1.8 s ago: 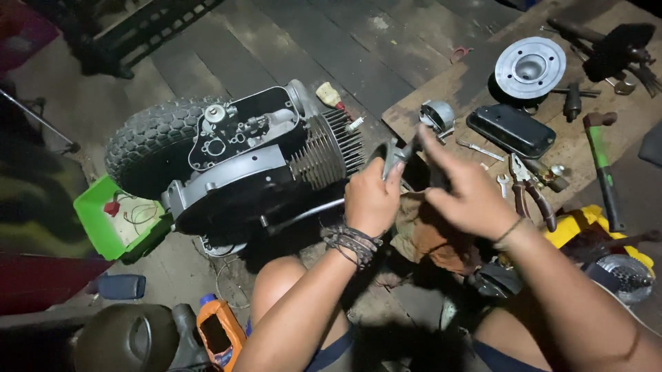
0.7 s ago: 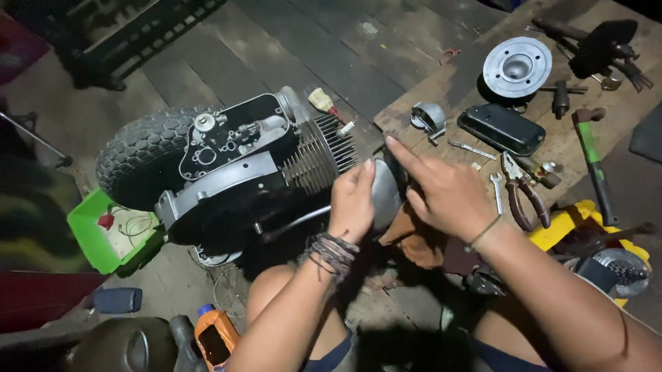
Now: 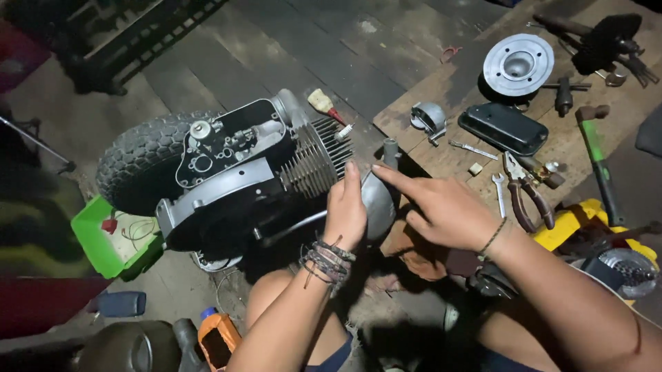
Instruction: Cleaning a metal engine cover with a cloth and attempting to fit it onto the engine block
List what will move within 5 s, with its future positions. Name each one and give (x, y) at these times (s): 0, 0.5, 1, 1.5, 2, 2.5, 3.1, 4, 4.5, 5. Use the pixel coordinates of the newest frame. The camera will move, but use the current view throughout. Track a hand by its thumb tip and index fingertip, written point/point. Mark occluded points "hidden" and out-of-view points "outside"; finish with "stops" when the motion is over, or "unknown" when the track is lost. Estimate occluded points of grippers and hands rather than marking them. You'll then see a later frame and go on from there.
left hand: (348, 169)/(374, 196) (340, 156)/(370, 185) (353, 165)/(376, 189) (352, 168)/(381, 188) (345, 162)/(367, 186) (352, 173)/(372, 188) (376, 182)/(390, 201) (355, 171)/(374, 188) (347, 164)/(362, 190) (360, 154)/(375, 165)
right hand: (416, 212)/(378, 163) (414, 217)/(377, 174) (413, 208)/(377, 164) (407, 211)/(374, 163) (412, 205)/(372, 161) (402, 218)/(379, 162) (412, 181)/(382, 139) (408, 214)/(390, 155) (414, 218)/(386, 161) (407, 173)/(417, 125)

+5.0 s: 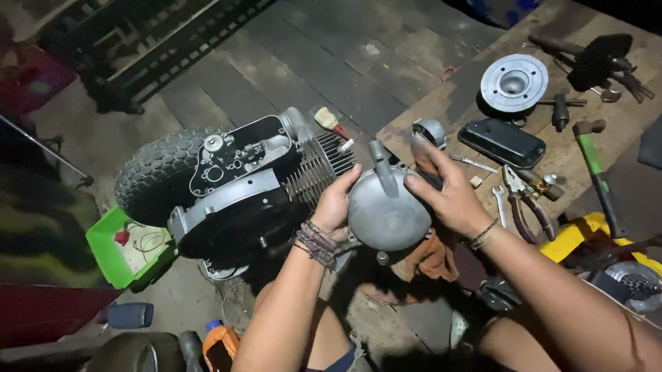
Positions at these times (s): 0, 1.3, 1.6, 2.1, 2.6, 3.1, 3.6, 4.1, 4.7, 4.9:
domed silver metal engine cover: (387, 210) (383, 201) (368, 191) (398, 240) (384, 233) (387, 228) (384, 221) (390, 219) (377, 198) (378, 210)
dirty orange cloth: (426, 258) (408, 276) (421, 281) (448, 267) (439, 266) (434, 249) (426, 237) (422, 244) (420, 284) (433, 271)
left hand: (362, 165)/(377, 177) (350, 171)/(365, 194) (319, 158)/(345, 171) (380, 180)/(386, 205) (360, 178)/(368, 205) (365, 180)/(367, 207) (364, 178)/(362, 203) (371, 179)/(367, 203) (341, 166)/(349, 190) (343, 169)/(356, 193)
right hand: (407, 183)/(416, 139) (390, 216)/(390, 168) (400, 210)/(382, 195) (406, 183)/(400, 174) (402, 200)/(388, 195) (403, 182)/(392, 173) (426, 152)/(408, 157) (405, 156)/(409, 174) (394, 240)/(387, 205) (416, 193)/(405, 179)

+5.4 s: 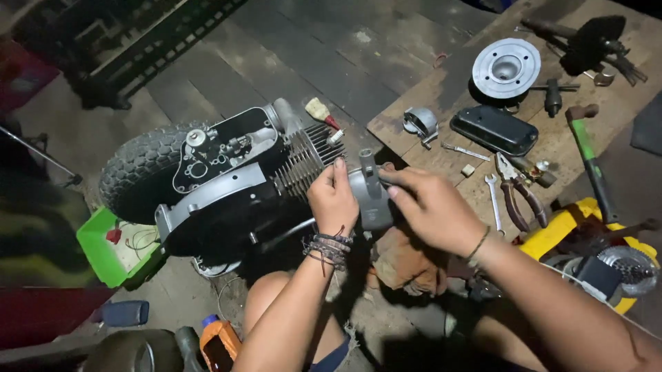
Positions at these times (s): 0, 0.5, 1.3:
domed silver metal engine cover: (370, 196) (367, 191) (377, 173)
dirty orange cloth: (410, 263) (398, 251) (414, 219)
left hand: (339, 160)/(348, 190) (343, 168)/(356, 179) (335, 170)/(358, 169)
right hand: (396, 191)/(381, 178) (384, 189)/(380, 153) (376, 240)/(361, 211)

